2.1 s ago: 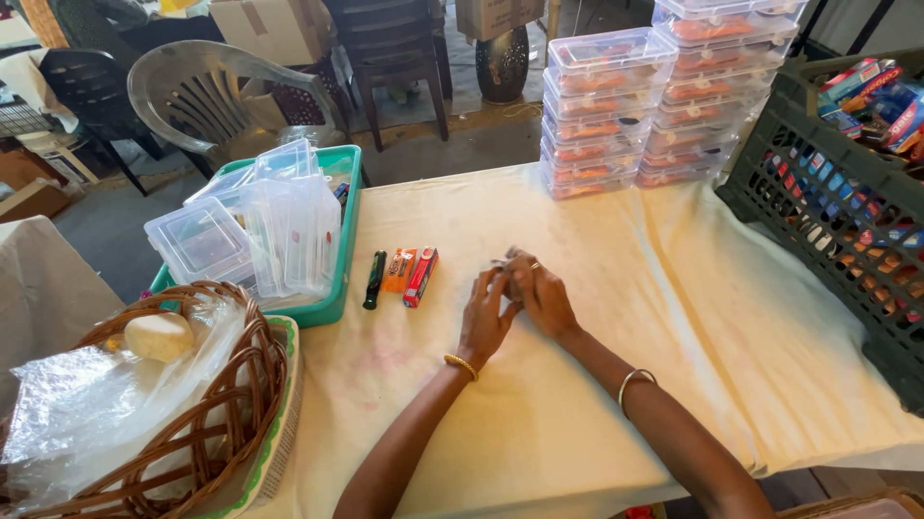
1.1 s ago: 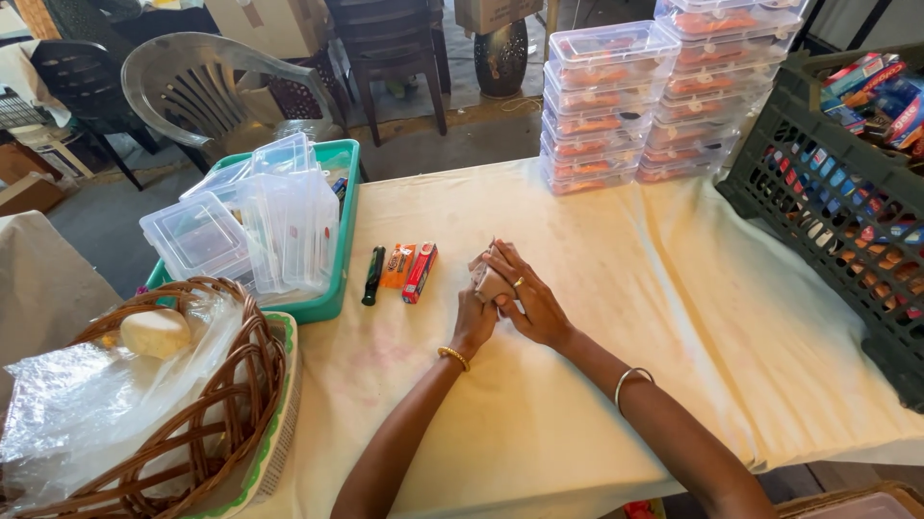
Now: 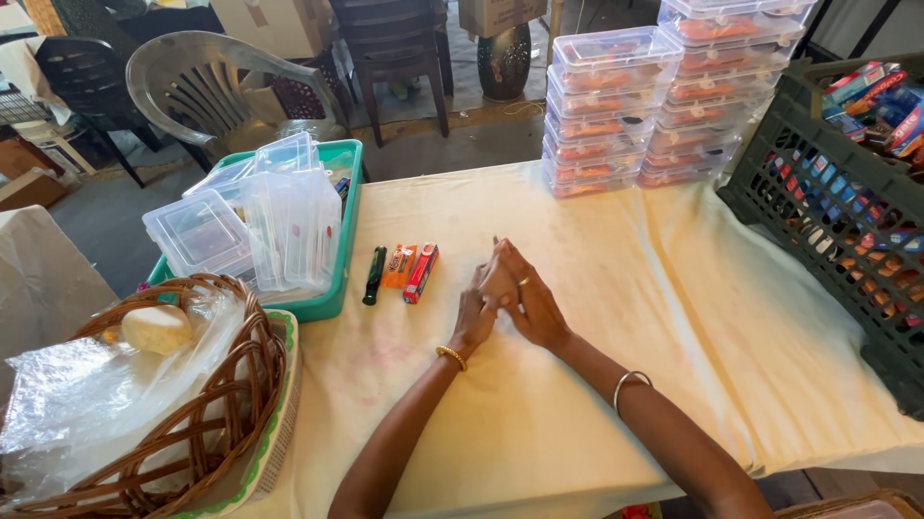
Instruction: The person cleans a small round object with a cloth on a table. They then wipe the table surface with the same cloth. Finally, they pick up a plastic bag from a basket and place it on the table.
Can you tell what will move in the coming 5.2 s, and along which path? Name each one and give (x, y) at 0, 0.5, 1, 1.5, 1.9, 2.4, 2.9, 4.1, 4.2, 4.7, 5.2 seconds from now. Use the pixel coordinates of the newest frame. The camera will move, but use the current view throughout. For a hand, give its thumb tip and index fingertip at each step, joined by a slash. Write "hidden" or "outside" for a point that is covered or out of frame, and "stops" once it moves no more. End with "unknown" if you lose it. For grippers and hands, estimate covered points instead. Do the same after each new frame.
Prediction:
small round shiny container: hidden hidden hidden hidden hidden hidden (527, 291) (484, 266) (486, 262) (485, 266) (484, 270)
brown cloth: (498, 281) (500, 288) (499, 296) (494, 291) (482, 300) (485, 288) (520, 270) (491, 279) (490, 275) (487, 257) (519, 263)
left hand: (507, 285)/(505, 266) (508, 286)/(508, 265) (516, 290)/(511, 262) (514, 294)/(511, 272) (516, 297)/(514, 268) (513, 294)/(510, 265) (529, 310)/(522, 275) (469, 257)/(497, 288) (461, 257)/(498, 273) (464, 256)/(481, 262) (462, 255)/(498, 267)
right hand: (494, 300)/(498, 251) (493, 302)/(496, 254) (490, 315)/(487, 262) (492, 310)/(484, 263) (482, 323)/(480, 266) (490, 303)/(502, 250) (541, 255)/(500, 256) (505, 285)/(494, 258) (491, 301)/(476, 277) (490, 300)/(480, 266) (499, 293)/(491, 258)

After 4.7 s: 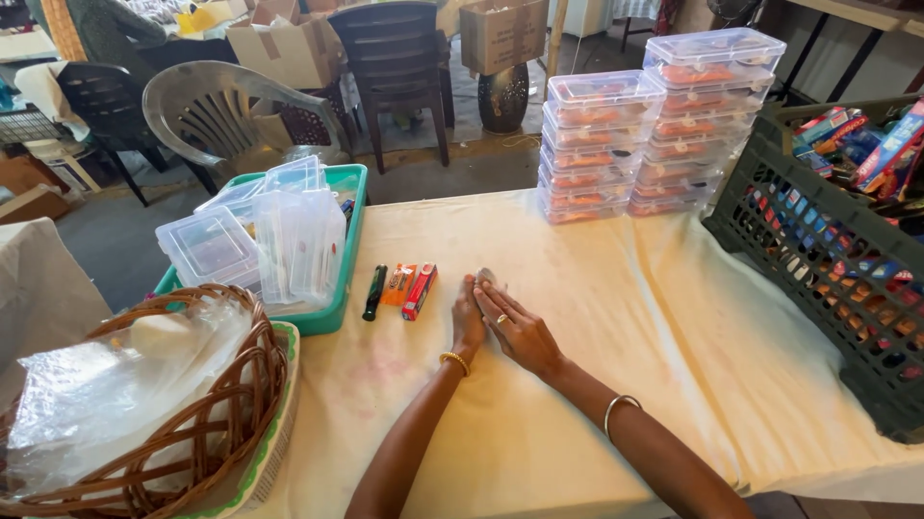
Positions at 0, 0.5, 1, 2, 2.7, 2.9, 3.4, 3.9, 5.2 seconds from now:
brown cloth: (487, 277) (517, 284) (543, 290) (565, 277) (499, 290) (500, 294) (495, 306) (502, 310) (466, 385)
left hand: (464, 276)/(480, 283) (462, 275)/(496, 288) (451, 271)/(483, 283) (445, 274)/(476, 282) (486, 288)/(493, 286) (497, 297)/(496, 280) (520, 313)/(515, 281) (516, 323)/(508, 312) (468, 397)/(469, 377)
right hand: (488, 318)/(480, 285) (497, 311)/(491, 277) (571, 253)/(567, 246) (590, 250)/(595, 252) (474, 326)/(483, 291) (492, 319)/(495, 273) (483, 329)/(480, 286) (491, 348)/(491, 303) (468, 393)/(463, 360)

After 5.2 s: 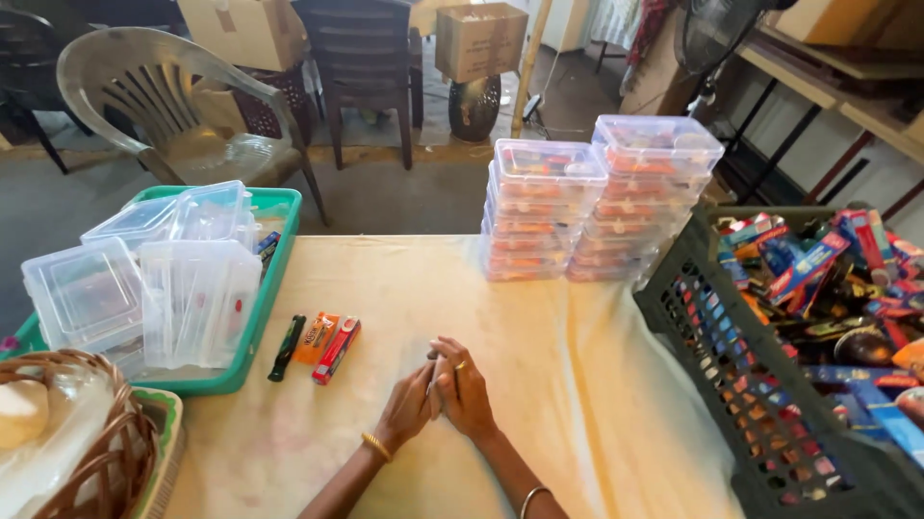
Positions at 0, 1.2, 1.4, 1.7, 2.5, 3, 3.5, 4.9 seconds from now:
small round shiny container: hidden hidden hidden hidden (452, 267) (459, 273) (473, 280) hidden
brown cloth: (435, 375) (466, 282) (468, 277) (470, 268) (455, 283) (462, 266) (478, 290) (475, 274)
left hand: (441, 385)/(442, 366) (464, 292)/(454, 273) (461, 286)/(454, 264) (479, 291)/(458, 261) (453, 269)/(466, 267) (441, 266)/(467, 276) (481, 291)/(479, 271) (470, 287)/(469, 257)
right hand: (436, 383)/(432, 350) (475, 277)/(471, 262) (450, 293)/(455, 256) (480, 269)/(474, 252) (464, 291)/(449, 284) (475, 281)/(468, 261) (481, 267)/(464, 258) (490, 263)/(471, 249)

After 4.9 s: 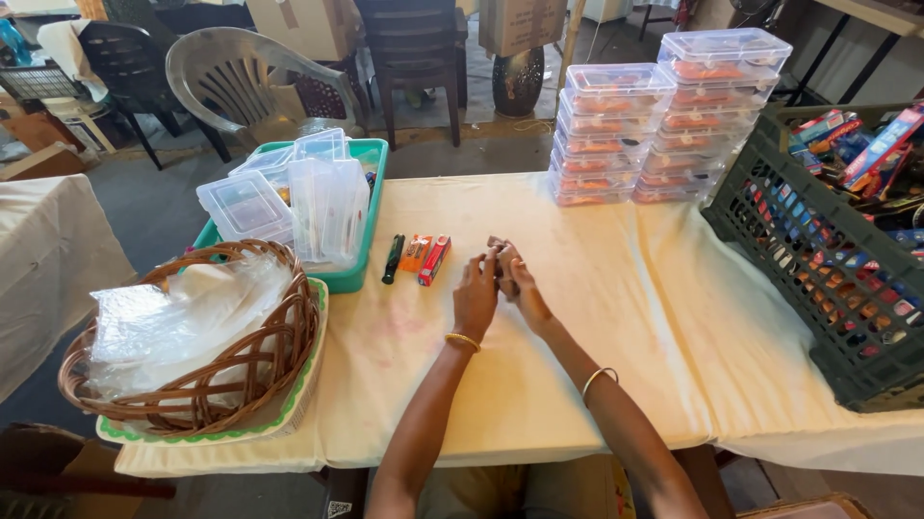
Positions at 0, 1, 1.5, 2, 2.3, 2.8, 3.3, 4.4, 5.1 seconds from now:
small round shiny container: hidden hidden hidden hidden (487, 265) (490, 268) (494, 271) (492, 275) (494, 285)
brown cloth: (504, 265) (496, 252) (509, 259) (507, 275) (490, 281) (492, 280) (495, 287) (512, 278) (489, 269)
left hand: (498, 278)/(499, 247) (509, 286)/(498, 255) (522, 298)/(522, 265) (501, 286)/(502, 261) (488, 279)/(482, 253) (487, 292)/(483, 262) (493, 286)/(487, 262) (493, 285)/(483, 258) (499, 291)/(499, 266)
right hand: (520, 256)/(501, 241) (519, 250)/(492, 234) (542, 250)/(508, 254) (527, 250)/(507, 231) (492, 265)/(489, 241) (514, 253)/(476, 246) (515, 253)/(489, 241) (506, 257)/(507, 260) (493, 267)/(488, 250)

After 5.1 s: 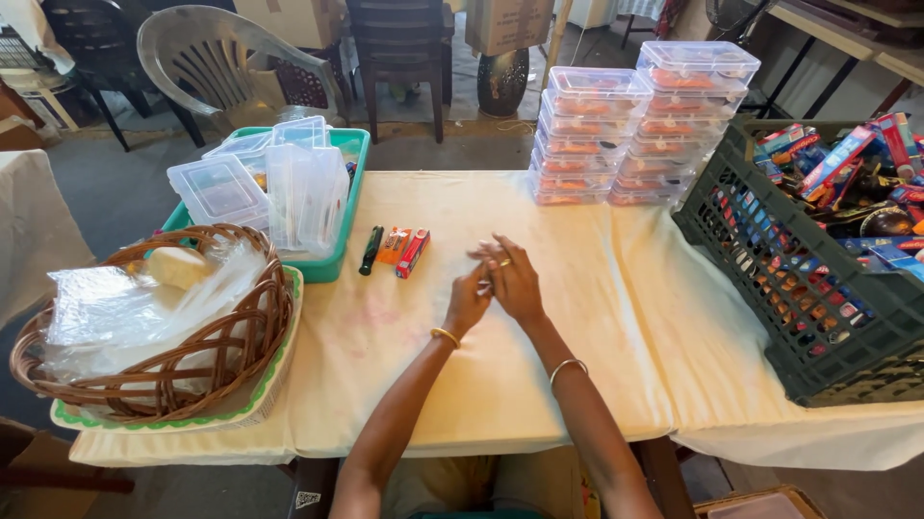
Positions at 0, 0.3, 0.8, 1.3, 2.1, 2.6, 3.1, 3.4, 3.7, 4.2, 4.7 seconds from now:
small round shiny container: (487, 278) (488, 282) (490, 289) hidden hidden (492, 269) (371, 251) (367, 254) (375, 256) (386, 259) (386, 259)
brown cloth: (487, 259) (511, 264) (490, 264) (488, 262) (472, 260) (505, 275) (591, 260) (605, 278) (616, 268) stops
left hand: (492, 284)/(493, 258) (500, 289)/(522, 264) (493, 283)/(493, 260) (496, 287)/(494, 270) (485, 280)/(484, 259) (490, 283)/(490, 249) (399, 271)/(384, 245) (411, 268)/(400, 247) (405, 237)/(400, 211) (222, 256)/(206, 254) (143, 269)/(96, 275)
right hand: (491, 258)/(486, 241) (532, 245)/(499, 253) (492, 263)/(486, 245) (487, 266)/(483, 252) (476, 271)/(471, 246) (505, 253)/(495, 257) (554, 258)/(589, 235) (547, 257)/(569, 240) (541, 263)/(555, 246) (540, 266)/(555, 252) (538, 272)/(552, 258)

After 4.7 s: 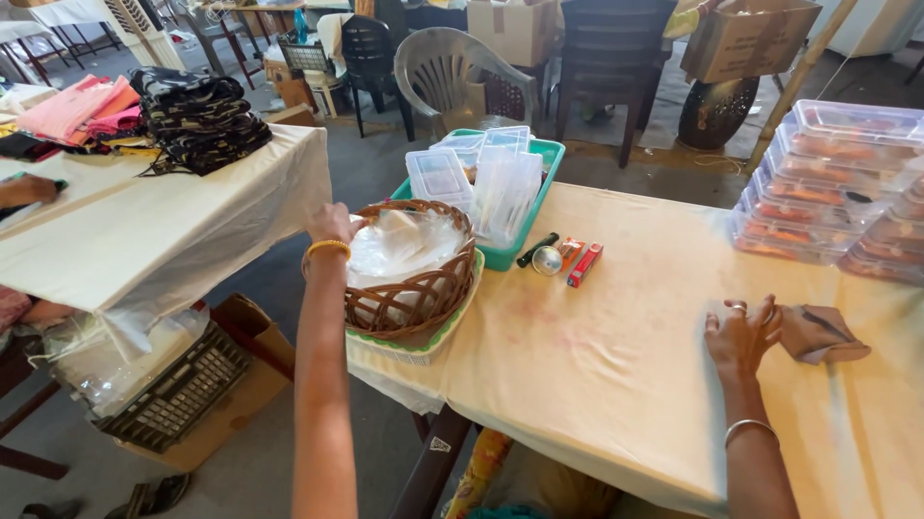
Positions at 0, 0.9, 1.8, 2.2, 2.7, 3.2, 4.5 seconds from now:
clear plastic bag: hidden (378, 229) (394, 215) (560, 139) (683, 308) (659, 260) (634, 296)
left hand: (368, 223)/(341, 220) (372, 191)/(359, 193) (382, 174)/(368, 177) (520, 150)/(534, 128) (634, 295)/(633, 284) (606, 272)/(592, 262) (602, 271)/(594, 267)
right hand: (708, 313)/(729, 303) (710, 316)/(730, 305) (701, 315)/(720, 305) (701, 310)/(723, 293) (665, 309)/(711, 267) (716, 291)/(766, 270) (690, 295)/(687, 291)

